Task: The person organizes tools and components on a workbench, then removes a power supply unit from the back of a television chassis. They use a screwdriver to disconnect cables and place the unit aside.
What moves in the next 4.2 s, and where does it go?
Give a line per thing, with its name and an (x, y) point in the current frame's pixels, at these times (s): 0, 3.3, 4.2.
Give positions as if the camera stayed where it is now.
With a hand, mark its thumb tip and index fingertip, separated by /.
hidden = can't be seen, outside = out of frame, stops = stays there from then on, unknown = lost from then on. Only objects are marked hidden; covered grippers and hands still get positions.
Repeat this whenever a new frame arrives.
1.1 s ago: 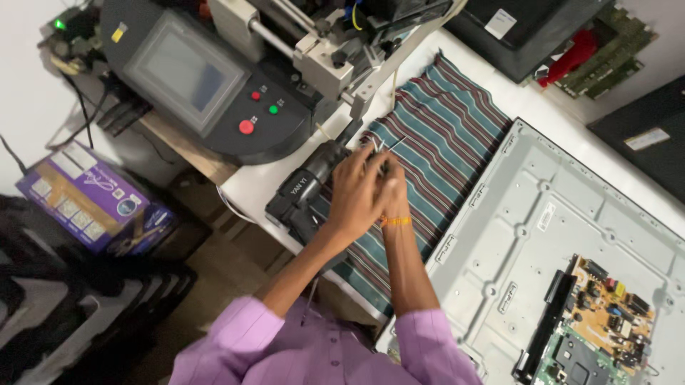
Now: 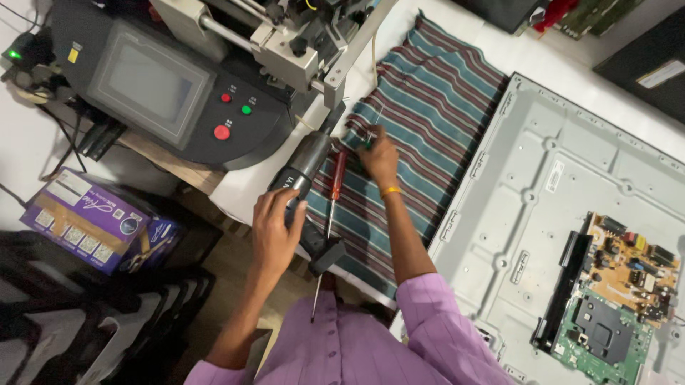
long red-handled screwdriver: (336, 187) outside outside
green-handled screwdriver: (371, 136) outside outside
left hand: (302, 204)/(296, 192) (364, 90)/(377, 53) outside
right hand: (359, 137)/(373, 119) outside/(556, 384) outside

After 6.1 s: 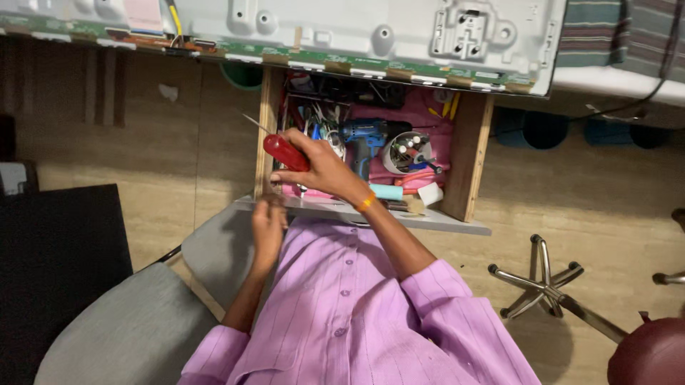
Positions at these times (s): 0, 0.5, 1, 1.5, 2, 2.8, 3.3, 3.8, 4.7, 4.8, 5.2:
long red-handled screwdriver: (294, 159) (289, 189) (318, 197) (324, 197) (324, 197) hidden hidden hidden hidden hidden hidden
green-handled screwdriver: hidden hidden hidden (338, 181) (333, 165) (323, 138) hidden hidden hidden hidden hidden
wooden tool drawer with grey front: (369, 155) (369, 155) (369, 155) (369, 155) (369, 155) (363, 145) (365, 119) hidden hidden hidden hidden
white packet with red print: outside outside outside outside outside outside outside outside (255, 1) (193, 24) (67, 131)
left hand: (278, 199)/(282, 201) (255, 174)/(257, 175) (304, 185)/(300, 186) (308, 149)/(317, 148) (313, 143)/(338, 147) (340, 175)/(329, 156) (351, 146)/(343, 125) (397, 83)/(396, 65) (191, 26)/(181, 14) (124, 52)/(138, 47) (8, 174)/(26, 164)
right hand: (272, 180)/(278, 142) (284, 205)/(292, 174) (325, 190)/(329, 189) (329, 163)/(334, 149) (331, 172)/(338, 155) (426, 161)/(426, 156) (509, 92)/(511, 85) outside outside outside (1, 106)/(21, 112)

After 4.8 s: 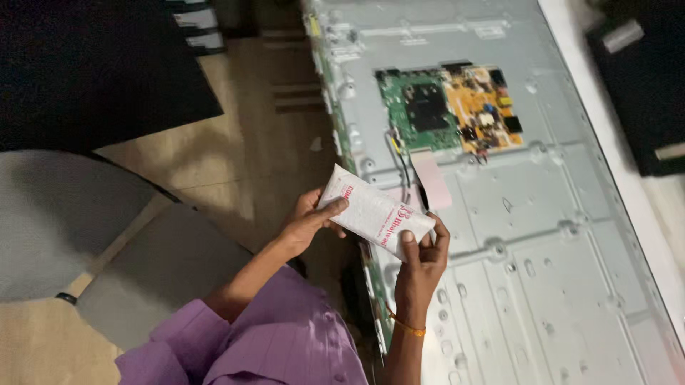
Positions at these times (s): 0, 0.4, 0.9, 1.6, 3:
white packet with red print: (377, 213) (250, 111) outside outside hidden
left hand: (344, 202)/(350, 198) (224, 122)/(235, 123) (162, 101)/(166, 108) (89, 83)/(102, 95) (103, 110)/(114, 120)
right hand: (408, 234)/(427, 215) (278, 118)/(276, 120) (224, 11)/(220, 16) outside outside

